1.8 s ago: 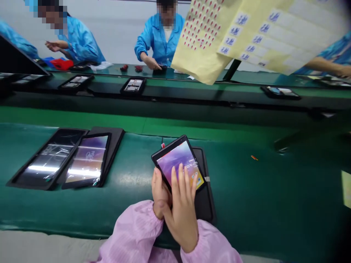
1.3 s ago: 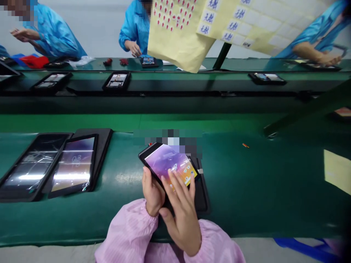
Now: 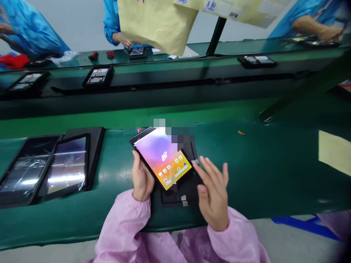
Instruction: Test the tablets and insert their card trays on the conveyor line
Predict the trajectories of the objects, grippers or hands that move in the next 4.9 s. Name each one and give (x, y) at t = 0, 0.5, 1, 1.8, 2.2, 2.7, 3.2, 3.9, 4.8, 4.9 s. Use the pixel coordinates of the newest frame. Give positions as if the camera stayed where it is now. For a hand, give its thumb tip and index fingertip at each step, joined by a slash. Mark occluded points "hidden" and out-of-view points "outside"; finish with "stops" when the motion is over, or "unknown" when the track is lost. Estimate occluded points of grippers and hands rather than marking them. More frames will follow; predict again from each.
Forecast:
black tablet: (162, 157) (172, 141) (177, 142) (179, 142) (182, 146) (184, 157) (184, 162) (180, 177) (181, 155) (183, 117)
black foam tray: (180, 188) (180, 188) (180, 188) (180, 188) (180, 188) (180, 188) (180, 188) (180, 188) (185, 169) (186, 129)
white and red SIM test card: (139, 131) (161, 109) (162, 113) (166, 114) (166, 124) hidden hidden (192, 113) (210, 162) (215, 140)
left hand: (135, 150)/(147, 142) (147, 128)/(159, 125) (149, 131)/(160, 127) (150, 132)/(161, 129) (151, 139)/(162, 132) (157, 144)/(168, 141) (156, 147)/(167, 144) (160, 152)/(168, 152) (180, 189)/(158, 152) (183, 139)/(167, 119)
right hand: (198, 187)/(193, 165) (178, 167)/(179, 141) (162, 167)/(167, 143) (189, 162)/(184, 147) (169, 124)/(171, 126) (173, 128)/(175, 133) (172, 130)/(176, 134) (198, 108)/(199, 113) (211, 160)/(210, 164) (217, 138)/(218, 140)

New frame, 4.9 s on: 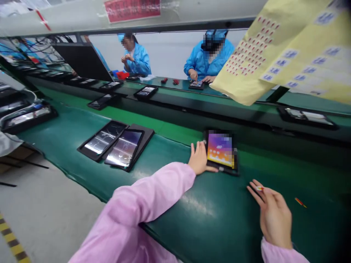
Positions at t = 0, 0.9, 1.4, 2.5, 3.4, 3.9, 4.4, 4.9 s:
black tablet: (220, 149) (275, 151) stops
black foam tray: (222, 162) (278, 165) stops
black tablet: (124, 148) (128, 150) (166, 178) (199, 183) (220, 193) (212, 196) (204, 194) (202, 191)
black foam tray: (143, 142) (146, 145) (182, 175) (196, 225) stops
white and red SIM test card: (259, 188) (257, 197) (275, 210) stops
small orange test card: (300, 202) (300, 202) (303, 199) hidden (267, 187) (214, 184) (205, 182) (204, 181)
left hand: (219, 170)/(209, 145) (130, 148)/(121, 148) (162, 178)/(153, 166) (180, 161)/(194, 168) (226, 182)/(226, 180) (203, 172)/(202, 175) stops
right hand: (263, 188)/(263, 192) (263, 196)/(261, 199) (295, 194)/(301, 201) (208, 209)/(203, 205) (268, 187)/(275, 193) (218, 183)/(214, 188) (213, 187)/(209, 187) (212, 185)/(205, 187)

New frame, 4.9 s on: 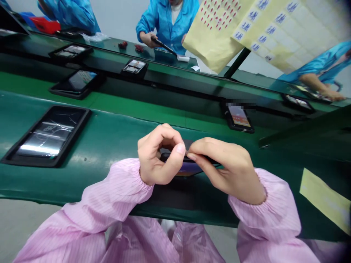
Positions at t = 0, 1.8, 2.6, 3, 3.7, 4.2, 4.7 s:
black tablet: (185, 164) hidden (182, 151) (177, 151) (174, 151) (171, 153) (177, 157)
black tablet: (77, 82) outside (56, 138) stops
black foam tray: (75, 85) outside (53, 142) stops
small orange test card: (186, 153) hidden (179, 124) (176, 117) (168, 118) (151, 129) hidden
left hand: (184, 144)/(182, 149) outside (88, 133)/(96, 124) (160, 130)/(176, 137) (155, 132)/(173, 137) (146, 147)/(162, 140) (155, 145)/(174, 147)

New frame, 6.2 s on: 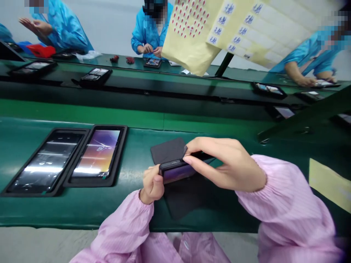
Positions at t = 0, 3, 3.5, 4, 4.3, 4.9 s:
black tablet: (180, 169) (160, 165) (158, 164) (161, 165) (171, 170) (175, 174)
left hand: (153, 169)/(157, 179) (140, 166)/(149, 159) (139, 166)/(155, 156) (141, 165)/(152, 159) (149, 155)/(162, 151) (153, 155)/(165, 153)
right hand: (187, 159)/(185, 161) (146, 208)/(166, 175) (151, 177)/(170, 153) (144, 204)/(157, 173) (198, 160)/(193, 149) (196, 157)/(190, 142)

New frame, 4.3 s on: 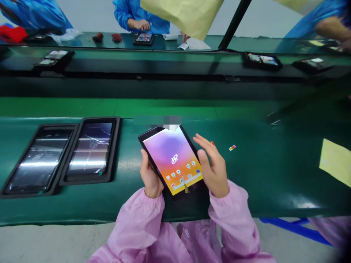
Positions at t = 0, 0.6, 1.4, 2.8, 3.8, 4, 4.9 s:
black tablet: (173, 159) (175, 157) (176, 159) (228, 90) stops
black tablet: (92, 149) (92, 149) (92, 149) (92, 151) (168, 170) (169, 170) (173, 164)
black foam tray: (91, 153) (91, 153) (91, 153) (96, 156) (167, 176) (168, 176) (169, 196)
left hand: (143, 149)/(158, 143) (148, 149)/(162, 145) (151, 149)/(165, 148) (81, 119)/(84, 123) (164, 146)/(157, 137) (165, 148)/(157, 137) (136, 116)/(158, 130)
right hand: (198, 152)/(192, 140) (196, 148)/(190, 131) (200, 143)/(192, 132) (116, 150)/(125, 138) (177, 160)/(184, 147) (178, 160)/(184, 147) (184, 173)/(191, 144)

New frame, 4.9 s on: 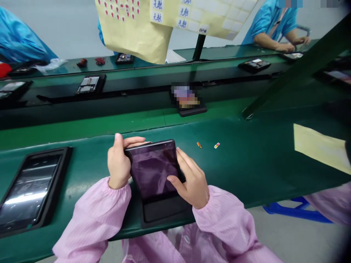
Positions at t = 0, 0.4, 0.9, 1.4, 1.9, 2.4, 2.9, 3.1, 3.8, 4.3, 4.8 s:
black tablet: (154, 170) (146, 162) (141, 164) (129, 183) (112, 185) (112, 184) (116, 181) (111, 180) (149, 166) (155, 174) (168, 156)
small orange test card: (199, 145) (199, 145) (198, 146) (197, 147) (129, 159) (133, 156) (134, 158) (135, 150) (144, 135) (149, 143) (161, 129)
left hand: (117, 133)/(141, 141) (120, 128)/(140, 132) (145, 141)/(143, 137) (117, 161)/(122, 162) (113, 158)/(118, 159) (113, 157)/(119, 160) (113, 157)/(121, 160) (108, 155)/(121, 147) (138, 154)/(135, 143) (145, 165)/(139, 151) (156, 145)/(154, 140)
right hand: (167, 176)/(173, 149) (157, 189)/(173, 149) (190, 144)/(185, 140) (192, 143)/(201, 146) (127, 161)/(128, 168) (127, 156)/(130, 163) (128, 162)/(128, 173) (137, 162)/(137, 143) (158, 155)/(168, 139) (164, 158)/(170, 149) (177, 137)/(181, 137)

